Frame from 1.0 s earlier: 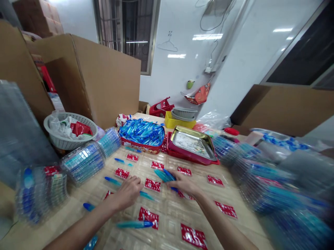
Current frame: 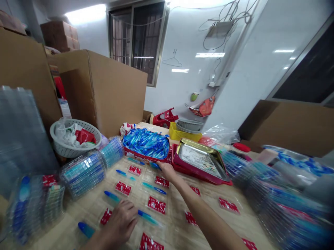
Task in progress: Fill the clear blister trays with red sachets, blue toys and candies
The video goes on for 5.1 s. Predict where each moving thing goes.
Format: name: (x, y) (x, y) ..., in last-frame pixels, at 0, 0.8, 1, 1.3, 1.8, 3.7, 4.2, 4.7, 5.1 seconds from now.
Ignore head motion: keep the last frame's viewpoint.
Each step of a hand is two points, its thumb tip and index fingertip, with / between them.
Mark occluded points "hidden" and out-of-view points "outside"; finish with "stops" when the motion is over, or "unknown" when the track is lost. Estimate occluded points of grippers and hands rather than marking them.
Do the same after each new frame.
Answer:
bunch of blue toys: (153, 165) (162, 162) (174, 167) (178, 170) (170, 194) hidden hidden hidden hidden
left hand: (133, 217)/(136, 220) (130, 220)/(134, 222) (132, 222)/(137, 224) (133, 224)/(137, 226) (175, 206)/(170, 207) unknown
right hand: (160, 171)/(156, 166) (166, 166)/(161, 160) (179, 174)/(174, 167) (183, 176)/(178, 169) (166, 195)/(167, 191) (219, 188)/(214, 185) unknown

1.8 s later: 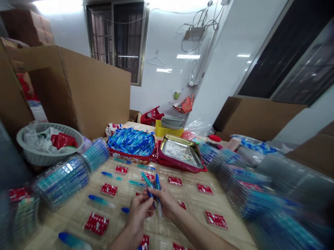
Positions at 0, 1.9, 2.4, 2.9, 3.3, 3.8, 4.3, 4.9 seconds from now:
right hand: (148, 188)/(150, 185) (197, 175)/(193, 174) unknown

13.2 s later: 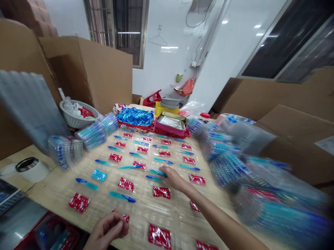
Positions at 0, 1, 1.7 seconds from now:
bunch of blue toys: (158, 174) (182, 195) (185, 205)
left hand: (124, 218)/(126, 224) (124, 171)/(128, 171) (137, 194)/(138, 192)
right hand: (161, 177)/(159, 176) (179, 199)/(182, 204) (177, 197)/(173, 203)

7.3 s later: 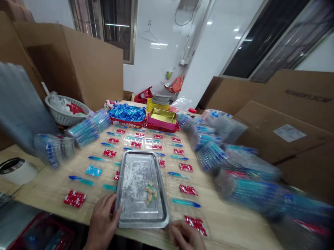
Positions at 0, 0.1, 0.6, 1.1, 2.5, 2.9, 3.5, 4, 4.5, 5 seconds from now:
handful of small wrapped candies: (150, 189) (150, 189) (150, 186) (148, 187) (145, 186) (144, 186) (142, 187) (143, 187) (142, 187) (144, 184)
left hand: (120, 206)/(118, 197) (127, 203)/(127, 198) (145, 188)/(148, 188) (144, 191)/(148, 189) (139, 187)/(141, 189) (137, 188)/(141, 189) (138, 191)/(141, 190) (138, 191)/(140, 191) (139, 191)/(141, 191) (142, 187)/(144, 188)
right hand: (170, 223)/(168, 230) (170, 213)/(168, 215) (156, 190)/(151, 193) (153, 190)/(151, 195) (154, 187)/(150, 186) (154, 188)/(149, 187) (148, 191)/(145, 185) (149, 188)/(146, 187) (145, 188)/(143, 189) (148, 187)/(144, 184)

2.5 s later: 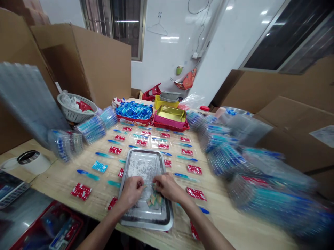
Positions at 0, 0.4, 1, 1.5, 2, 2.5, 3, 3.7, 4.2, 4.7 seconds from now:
handful of small wrapped candies: (149, 185) (148, 186) (146, 186) (147, 187) (146, 186) (148, 184) (159, 189) (185, 231) (184, 229) hidden
left hand: (142, 187)/(145, 188) (141, 187)/(144, 188) (142, 190)/(144, 189) (142, 190)/(144, 190) (142, 190)/(145, 191) (145, 186)/(148, 187) (162, 193)/(160, 194) outside outside/(184, 249) (159, 205)/(159, 209)
right hand: (159, 187)/(154, 187) (158, 188)/(154, 187) (152, 191)/(149, 185) (153, 188)/(150, 187) (149, 188)/(147, 189) (152, 188)/(148, 184) (164, 191)/(159, 192) (191, 231)/(186, 232) (190, 228)/(184, 231) (181, 210)/(177, 212)

